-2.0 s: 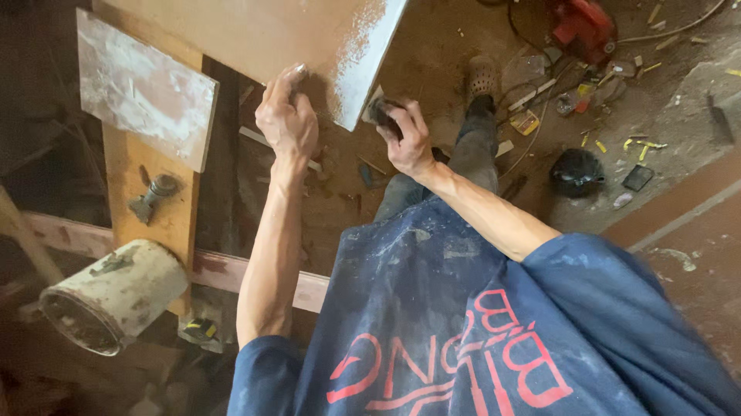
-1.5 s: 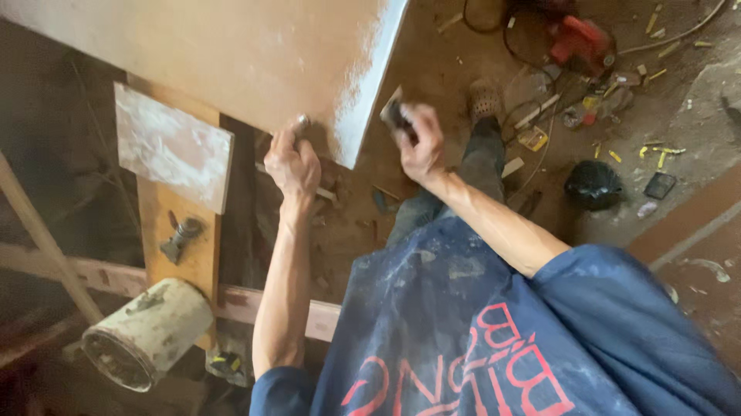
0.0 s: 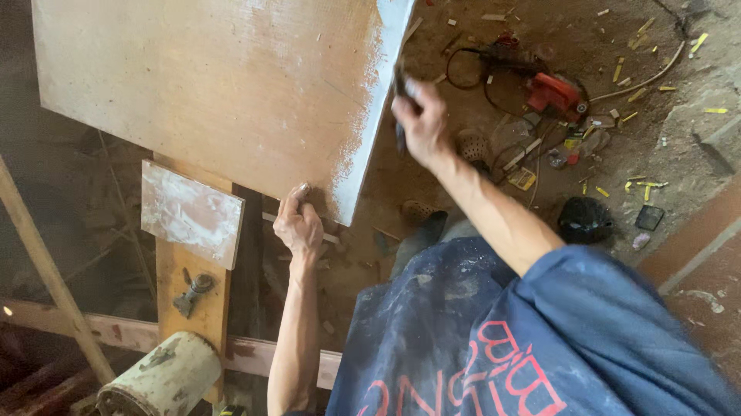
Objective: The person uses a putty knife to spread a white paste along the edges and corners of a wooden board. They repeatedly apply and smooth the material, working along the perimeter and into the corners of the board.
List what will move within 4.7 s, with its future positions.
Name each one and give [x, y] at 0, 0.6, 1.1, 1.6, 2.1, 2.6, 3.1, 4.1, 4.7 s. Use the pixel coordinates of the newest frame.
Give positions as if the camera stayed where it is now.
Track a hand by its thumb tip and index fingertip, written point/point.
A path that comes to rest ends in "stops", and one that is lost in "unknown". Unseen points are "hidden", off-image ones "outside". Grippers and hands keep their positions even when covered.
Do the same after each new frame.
metal putty knife: [401, 95] [426, 31] [370, 207] [348, 134] [310, 169] [326, 84] [320, 58] [362, 125] [383, 153]
left hand: [299, 200]/[303, 183] [295, 203]/[298, 185] [300, 205]/[302, 188] [294, 233]/[286, 220] [316, 244]/[307, 232] [319, 246]/[309, 233] [309, 255]/[296, 246] [268, 243]/[263, 228] [267, 241]/[264, 229]
right hand: [396, 102]/[394, 95] [418, 34]/[424, 10] [365, 206]/[364, 193] [368, 134]/[339, 138] [307, 163]/[309, 159] [339, 58]/[327, 85] [341, 48]/[312, 61] [360, 129]/[364, 114] [383, 167]/[384, 145]

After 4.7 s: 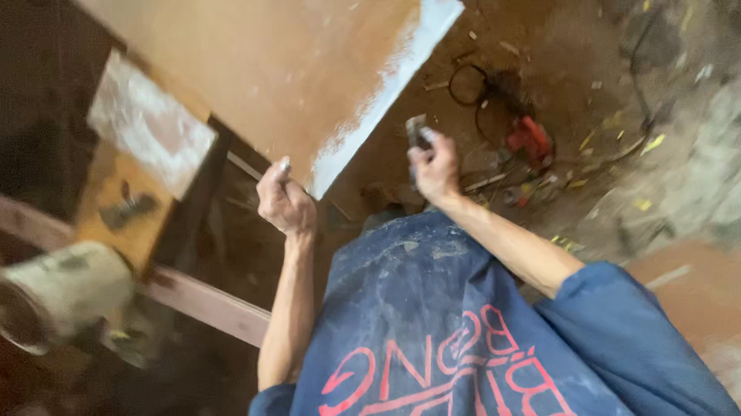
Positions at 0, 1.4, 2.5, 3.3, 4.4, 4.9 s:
metal putty knife: [417, 139] outside [406, 67] [409, 55] outside outside
left hand: [281, 176]/[285, 162] [280, 191]/[273, 174] [269, 160]/[272, 143] [272, 158]/[275, 140] [276, 87]/[251, 69] [272, 82]/[245, 67]
right hand: [414, 151]/[419, 133] outside [401, 72]/[415, 52] [409, 67]/[420, 49] outside outside

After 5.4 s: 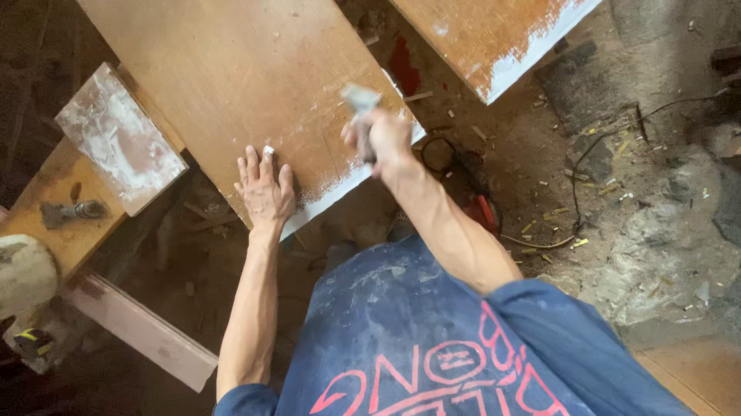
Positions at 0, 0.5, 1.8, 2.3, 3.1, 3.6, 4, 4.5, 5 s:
metal putty knife: [364, 118] [431, 116] [403, 167] [399, 162] [373, 173] [378, 170] [411, 141] [395, 150] [406, 146]
left hand: [287, 169]/[268, 150] [289, 170]/[270, 151] [299, 159]/[276, 130] stops
right hand: [365, 113]/[357, 116] [434, 111]/[428, 120] [407, 172]/[408, 158] [399, 170]/[403, 159] [369, 185]/[370, 170] [378, 180]/[379, 168] [403, 147]/[418, 137] [396, 153]/[400, 144] [410, 155]/[411, 146]

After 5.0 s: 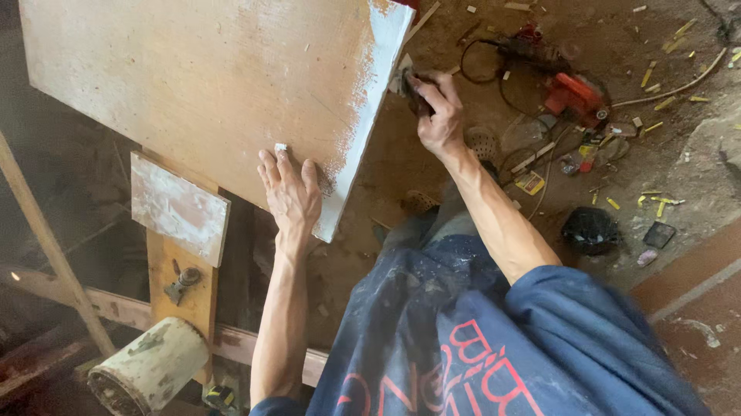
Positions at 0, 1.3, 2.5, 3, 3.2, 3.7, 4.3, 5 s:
metal putty knife: [408, 83] [391, 118] [396, 155] [414, 11] [398, 59] outside [385, 85] [370, 120]
left hand: [308, 163]/[277, 149] [310, 161]/[282, 143] [311, 157]/[290, 140] [319, 182]/[307, 170] [328, 189]/[321, 180] [356, 219]/[348, 212] [354, 202]/[346, 194] [387, 203]/[395, 193]
right hand: [418, 90]/[411, 80] [391, 112]/[392, 106] [406, 167]/[399, 152] outside/[416, 8] [426, 25]/[393, 61] outside [412, 43]/[387, 90] [386, 89]/[379, 119]

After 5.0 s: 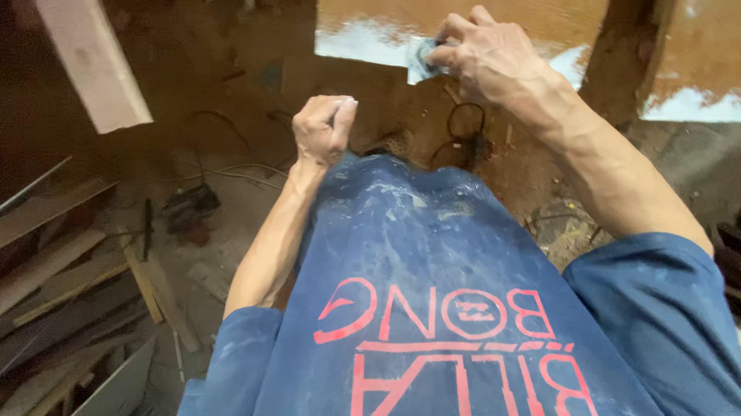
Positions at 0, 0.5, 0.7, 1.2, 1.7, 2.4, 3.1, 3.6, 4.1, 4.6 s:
metal putty knife: [431, 57] [465, 52] [426, 46] [411, 31] [516, 46] [456, 127] [453, 118] [405, 115] [398, 109] [409, 124]
left hand: [348, 104]/[352, 106] [336, 88]/[340, 107] [322, 87]/[328, 105] [308, 100]/[317, 112] [317, 99]/[324, 114] [324, 74]/[327, 88] [345, 67]/[341, 77] [349, 82]/[341, 92] [352, 83]/[345, 93] [342, 85]/[340, 91]
right hand: [468, 69]/[433, 67] [496, 80]/[464, 55] [452, 62]/[425, 48] [447, 52]/[407, 37] [546, 85]/[513, 50] [442, 139]/[463, 122] [436, 125]/[456, 120] [392, 122]/[409, 119] [387, 115]/[399, 112] [402, 130]/[419, 124]

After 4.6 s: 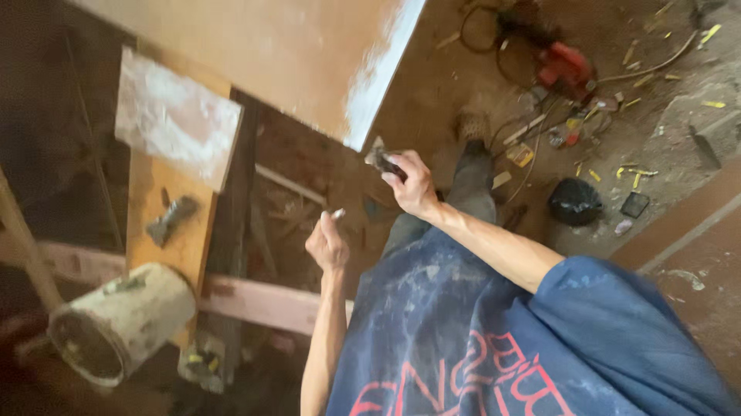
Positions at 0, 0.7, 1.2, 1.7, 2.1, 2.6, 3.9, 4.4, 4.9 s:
metal putty knife: [383, 162] outside [414, 53] [402, 71] [410, 49] [409, 40] [415, 53] [426, 30] [410, 6]
left hand: [324, 216]/[336, 210] [326, 204]/[339, 200] [329, 200]/[341, 198] [332, 201]/[346, 200] [337, 199]/[348, 203] [338, 201]/[350, 202] [333, 196]/[345, 191] [337, 192]/[352, 192] [334, 190]/[348, 187]
right hand: [386, 170]/[387, 152] [443, 3]/outside [427, 68]/[419, 51] [412, 85]/[411, 66] [411, 66]/[416, 47] [412, 57]/[414, 41] [417, 56]/[411, 44] [428, 45]/[423, 37] [425, 12]/[405, 2]

